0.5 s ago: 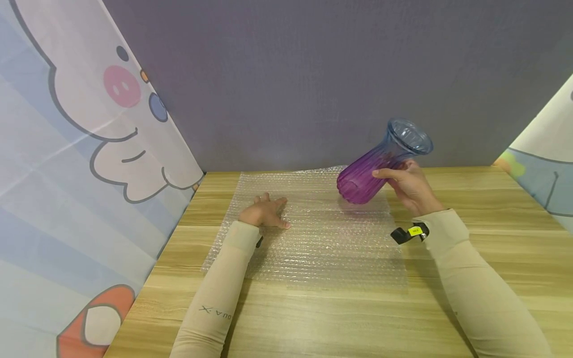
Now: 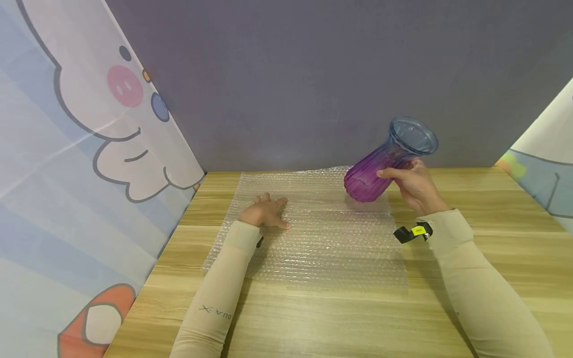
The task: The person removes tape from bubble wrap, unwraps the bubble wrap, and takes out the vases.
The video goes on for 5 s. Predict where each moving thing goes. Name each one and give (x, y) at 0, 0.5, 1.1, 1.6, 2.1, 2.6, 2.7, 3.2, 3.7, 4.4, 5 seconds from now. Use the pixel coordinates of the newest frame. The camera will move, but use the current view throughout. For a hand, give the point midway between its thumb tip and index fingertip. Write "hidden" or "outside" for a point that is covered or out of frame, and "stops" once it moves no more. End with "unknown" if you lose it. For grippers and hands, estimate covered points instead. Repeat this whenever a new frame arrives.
purple and blue glass vase: (386, 163) (390, 161) (393, 160) (398, 159) (402, 159) (406, 157) (406, 158) (411, 157) (416, 158) (422, 160) (426, 163)
right hand: (386, 160) (389, 159) (393, 158) (397, 158) (402, 156) (405, 155) (405, 156) (410, 156) (418, 157) (424, 158) (429, 161)

